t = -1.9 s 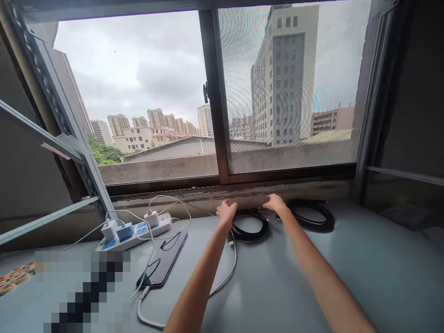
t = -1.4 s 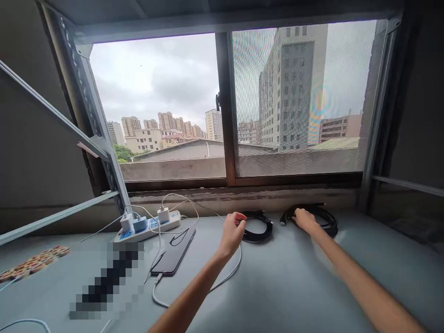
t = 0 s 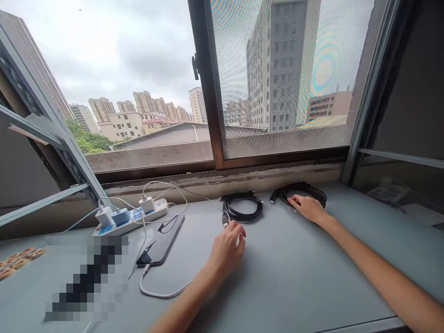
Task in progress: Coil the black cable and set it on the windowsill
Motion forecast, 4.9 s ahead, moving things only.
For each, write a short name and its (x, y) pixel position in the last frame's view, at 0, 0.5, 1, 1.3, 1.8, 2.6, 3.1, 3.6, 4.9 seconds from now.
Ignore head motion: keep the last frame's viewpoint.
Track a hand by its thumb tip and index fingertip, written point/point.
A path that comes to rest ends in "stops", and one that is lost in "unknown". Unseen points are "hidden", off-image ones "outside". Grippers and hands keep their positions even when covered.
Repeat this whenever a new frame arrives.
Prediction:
black cable with plug ends: (300, 195) (301, 199) (300, 198) (300, 199) (307, 186) (285, 197) (263, 225) (252, 225) (262, 205)
left hand: (239, 237)/(245, 240) (240, 239)/(246, 243) (240, 241)/(246, 243) (240, 242)/(247, 244) (240, 241)/(247, 244) (245, 240)/(253, 238) (252, 239)/(258, 240) (248, 225)/(258, 231) (220, 224)/(224, 240)
right hand: (290, 200)/(293, 205) (284, 210)/(292, 217) (284, 209)/(291, 216) (285, 209)/(292, 216) (302, 184)/(302, 189) (276, 203)/(272, 201) (258, 249)/(255, 241) (260, 248)/(250, 236) (304, 211)/(306, 218)

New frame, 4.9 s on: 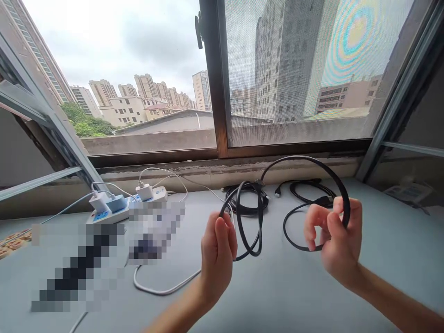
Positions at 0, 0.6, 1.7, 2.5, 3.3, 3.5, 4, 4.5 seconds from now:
black cable with plug ends: (281, 202) (264, 200) (254, 215) (253, 209) (251, 215) (253, 215) (266, 202) (260, 202)
left hand: (222, 220)/(226, 238) (218, 223)/(227, 226) (225, 229)/(228, 227) (217, 207)/(216, 203) (220, 197)/(218, 197) (216, 194)/(215, 197) (204, 191)/(200, 189) (205, 192)/(198, 190)
right hand: (330, 210)/(332, 219) (293, 216)/(308, 222) (291, 208)/(278, 207) (326, 195)/(307, 187) (316, 217)/(301, 208) (320, 222)/(302, 215) (381, 189)/(351, 175) (385, 200)/(357, 177)

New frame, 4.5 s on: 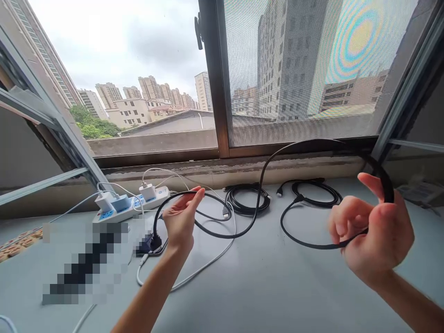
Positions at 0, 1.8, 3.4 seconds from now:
black cable with plug ends: (259, 202) (253, 194) (265, 206)
left hand: (205, 192)/(198, 190) (196, 187)/(190, 189) unknown
right hand: (386, 200)/(358, 177) (382, 211)/(355, 186) (435, 185)/(376, 182)

